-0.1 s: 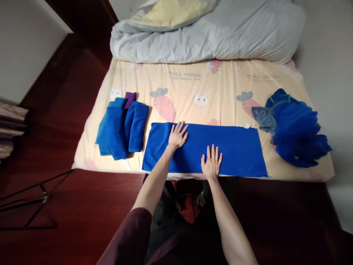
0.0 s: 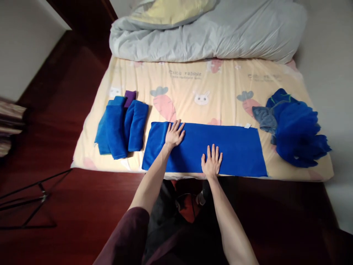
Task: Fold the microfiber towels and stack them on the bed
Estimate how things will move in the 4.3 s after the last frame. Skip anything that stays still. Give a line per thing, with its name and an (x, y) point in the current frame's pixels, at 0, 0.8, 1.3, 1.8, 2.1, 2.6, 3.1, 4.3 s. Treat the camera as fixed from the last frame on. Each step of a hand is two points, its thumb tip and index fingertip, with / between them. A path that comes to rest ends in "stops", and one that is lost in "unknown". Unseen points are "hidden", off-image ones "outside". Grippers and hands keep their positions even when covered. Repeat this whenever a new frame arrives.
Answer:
blue microfiber towel: (205, 149) (207, 150) (207, 150) (201, 149) (200, 150) (199, 150) (198, 148) (202, 150)
left hand: (185, 132)/(185, 123) (175, 148)/(177, 138) (162, 131)/(159, 122) (161, 171)/(156, 160) (167, 160)/(165, 150) (172, 153)/(170, 143) (171, 149)/(168, 139) (156, 187)/(155, 178)
right hand: (205, 156)/(209, 146) (204, 156)/(208, 146) (204, 156)/(208, 145) (205, 156)/(209, 146) (202, 162)/(205, 152) (205, 142)/(204, 133) (242, 137)/(244, 129) (233, 198)/(238, 190)

